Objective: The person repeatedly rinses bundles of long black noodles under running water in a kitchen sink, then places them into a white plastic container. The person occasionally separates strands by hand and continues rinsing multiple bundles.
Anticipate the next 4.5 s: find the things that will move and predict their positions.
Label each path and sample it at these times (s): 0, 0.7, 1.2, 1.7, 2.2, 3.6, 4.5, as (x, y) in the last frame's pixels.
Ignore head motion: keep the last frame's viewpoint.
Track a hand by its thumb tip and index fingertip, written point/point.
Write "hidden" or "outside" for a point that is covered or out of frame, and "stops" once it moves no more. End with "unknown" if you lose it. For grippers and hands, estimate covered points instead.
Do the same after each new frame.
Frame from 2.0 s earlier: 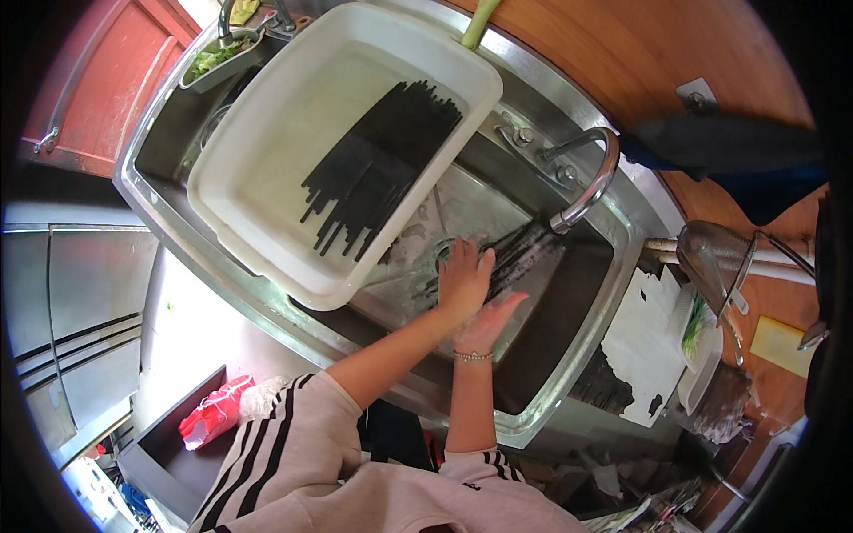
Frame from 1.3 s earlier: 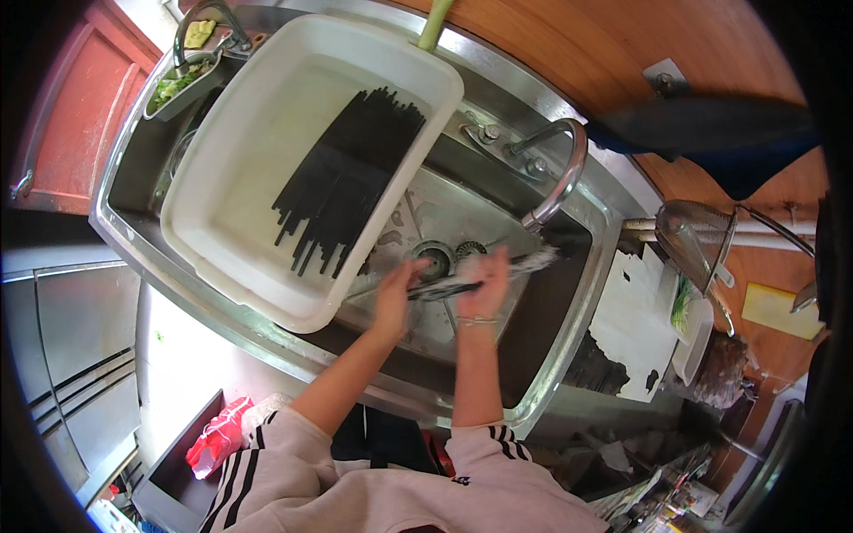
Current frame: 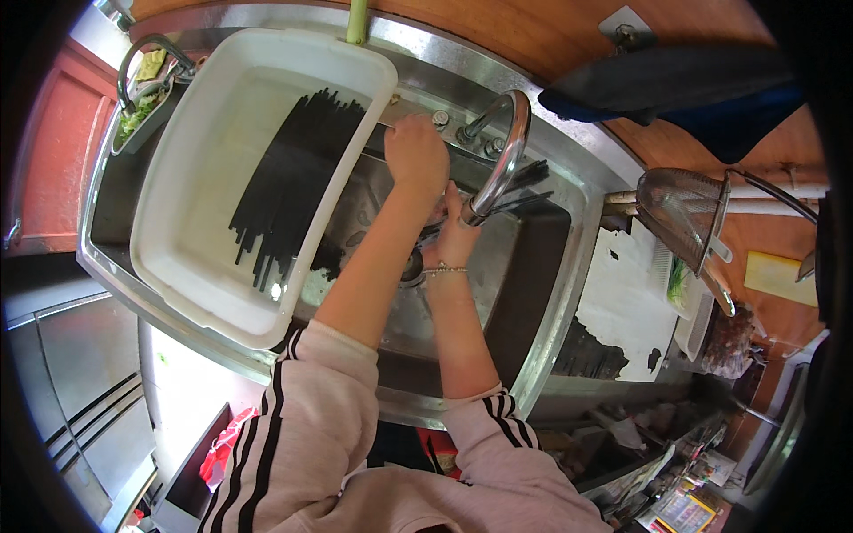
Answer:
bundle of black chopsticks: (469, 209) (458, 233) (432, 230) (430, 226) (425, 249) (436, 231) (435, 222)
left hand: (429, 147)/(418, 133) (444, 213)/(433, 195) (435, 217)/(413, 196) (435, 222)/(421, 201) (388, 241)/(399, 226) (420, 230)/(401, 204) (436, 229)/(409, 198)
right hand: (453, 187)/(450, 201) (461, 239)/(446, 207) (446, 237)/(419, 212) (446, 214)/(427, 205) (415, 230)/(409, 238) (447, 228)/(413, 206) (453, 223)/(420, 197)

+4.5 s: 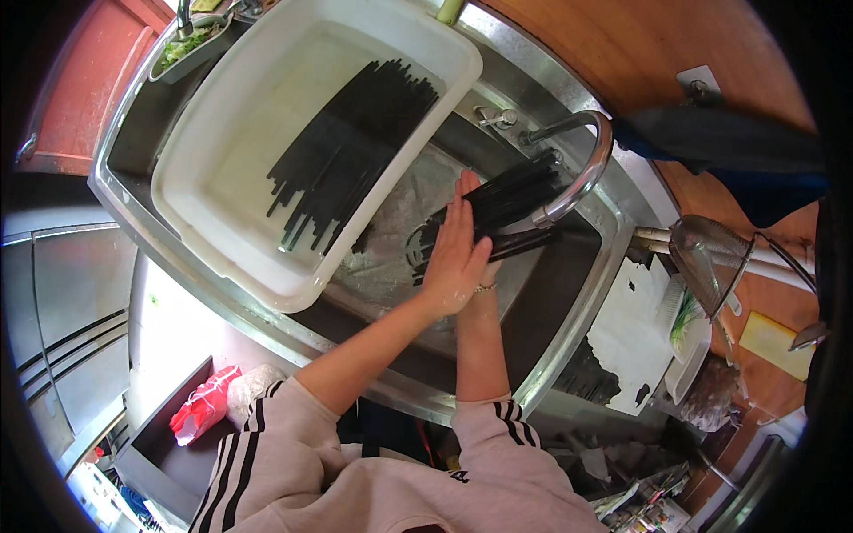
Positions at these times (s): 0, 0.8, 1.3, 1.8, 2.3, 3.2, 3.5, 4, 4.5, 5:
bundle of black chopsticks: (482, 217) (471, 242) (451, 224) (486, 220) (484, 233) (459, 233) (465, 231) (470, 213) (480, 216) (484, 220)
left hand: (484, 224)/(461, 187) (479, 230)/(461, 200) (454, 233)/(431, 204) (424, 258)/(424, 235) (448, 217)/(462, 225) (457, 225)/(465, 201) (468, 224)/(466, 191) (471, 204)/(451, 175) (483, 205)/(470, 178) (509, 222)/(496, 187)
right hand: (501, 222)/(473, 189) (496, 238)/(472, 204) (484, 243)/(453, 217) (497, 199)/(489, 202) (462, 216)/(464, 222) (464, 245)/(454, 221) (467, 241)/(451, 222) (486, 220)/(457, 196) (504, 223)/(478, 195) (520, 224)/(498, 208)

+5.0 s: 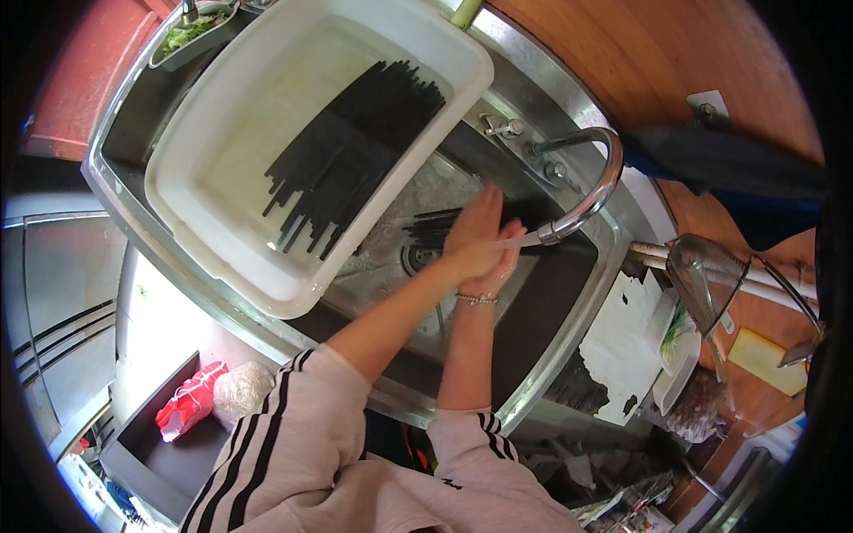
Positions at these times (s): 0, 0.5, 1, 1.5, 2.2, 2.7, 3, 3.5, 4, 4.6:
bundle of black chopsticks: (482, 229) (462, 242) (479, 227) (473, 245) (494, 236) (490, 229) (471, 247) (451, 271) (447, 270) (459, 257)
left hand: (508, 232)/(497, 196) (457, 223)/(451, 212) (482, 222)/(468, 193) (497, 225)/(474, 188) (420, 206)/(441, 210) (462, 288)/(452, 268) (451, 300)/(440, 274) (431, 308)/(447, 300) (432, 311)/(431, 298) (458, 230)/(452, 206)
right hand: (519, 234)/(498, 218) (497, 232)/(471, 203) (515, 248)/(481, 209) (516, 250)/(483, 207) (522, 219)/(503, 218) (489, 220)/(467, 220) (479, 225)/(468, 210) (492, 250)/(451, 214) (463, 249)/(450, 222) (486, 245)/(468, 219)

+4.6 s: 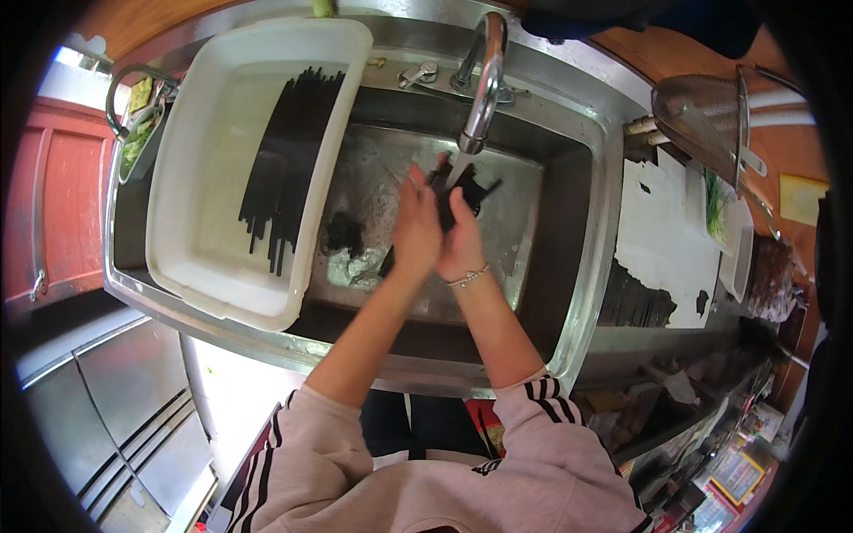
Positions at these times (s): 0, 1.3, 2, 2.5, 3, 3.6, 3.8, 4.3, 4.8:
bundle of black chopsticks: (440, 213) (423, 215) (484, 192) (447, 178) (459, 207) (444, 217) (443, 212) (447, 204) (444, 221)
left hand: (428, 189)/(417, 170) (462, 209)/(445, 175) (383, 195)/(403, 186) (433, 232)/(433, 227) (440, 264)/(422, 249) (430, 273)/(428, 250) (408, 235)/(391, 214) (438, 192)/(428, 185) (452, 193)/(418, 173)
right hand: (453, 189)/(428, 174) (458, 175)/(442, 169) (484, 163)/(485, 154) (432, 164)/(431, 166) (450, 190)/(455, 176) (461, 194)/(439, 154) (439, 188)/(435, 163) (499, 196)/(446, 174) (477, 203)/(440, 184)

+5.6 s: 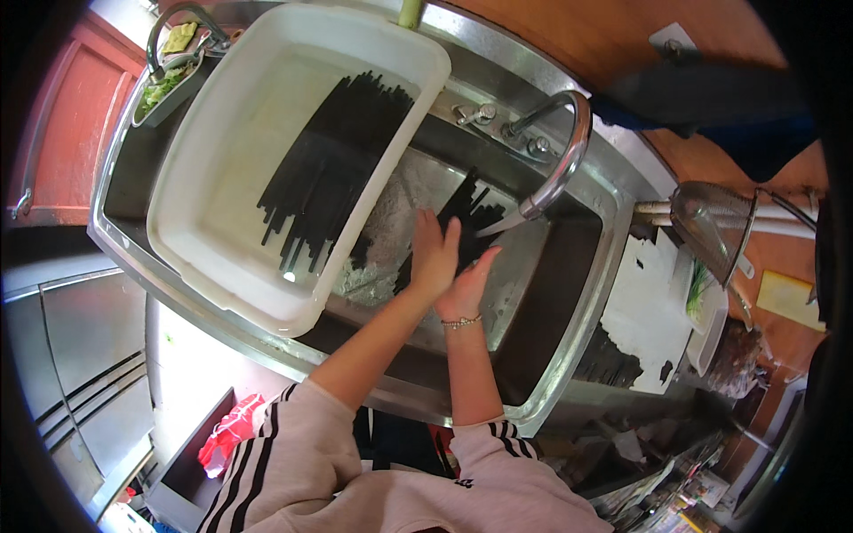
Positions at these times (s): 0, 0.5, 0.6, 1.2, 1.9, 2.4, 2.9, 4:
bundle of black chopsticks: (452, 237) (450, 242) (455, 245) (460, 223) (473, 244) (463, 225) (463, 254) (464, 224)
left hand: (465, 236)/(434, 215) (469, 240)/(434, 226) (473, 243)/(435, 221) (406, 265)/(408, 245) (441, 254)/(450, 268) (436, 280)/(420, 272) (447, 295)/(451, 277) (483, 225)/(446, 196)
right hand: (498, 247)/(457, 222) (498, 249)/(451, 230) (494, 250)/(446, 226) (461, 202)/(457, 198) (509, 204)/(498, 234) (472, 213)/(455, 212) (514, 235)/(471, 195) (522, 249)/(474, 206)

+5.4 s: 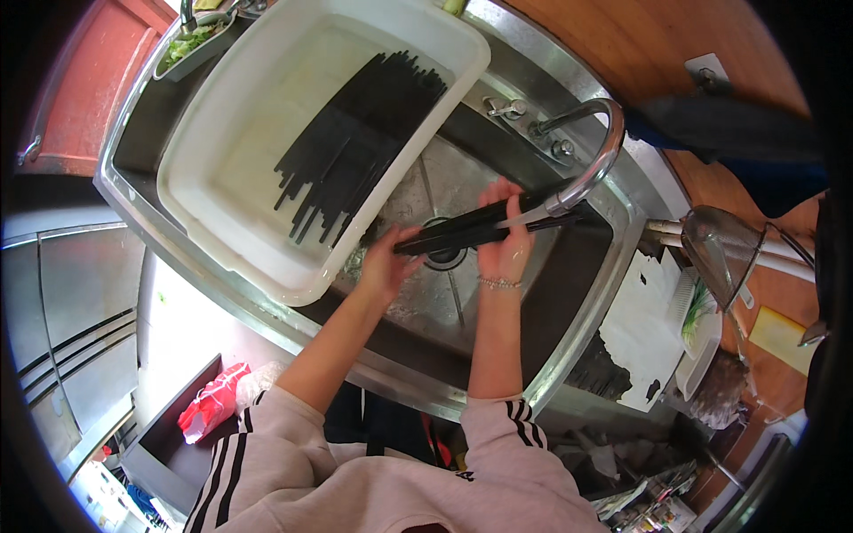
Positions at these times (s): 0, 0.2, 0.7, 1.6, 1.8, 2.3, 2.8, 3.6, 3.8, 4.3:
bundle of black chopsticks: (485, 225) (484, 224) (484, 223) (479, 229) (480, 232) (478, 220) (485, 225) (475, 208) (481, 232) (519, 246)
left hand: (404, 226)/(418, 228) (414, 211)/(432, 216) (455, 273)/(443, 260) (460, 280)/(452, 263) (454, 285)/(455, 274) (447, 232)/(422, 201) (496, 212)/(467, 189) (486, 212)/(464, 179) (506, 228)/(498, 210) (501, 178)/(508, 186)
right hand: (509, 197)/(504, 194) (505, 195)/(493, 215) (490, 205)/(480, 201) (474, 217)/(471, 192) (487, 233)/(472, 187) (477, 206)/(467, 199) (531, 250)/(487, 207) (492, 219)/(475, 197) (505, 213)/(495, 203) (534, 228)/(536, 228)

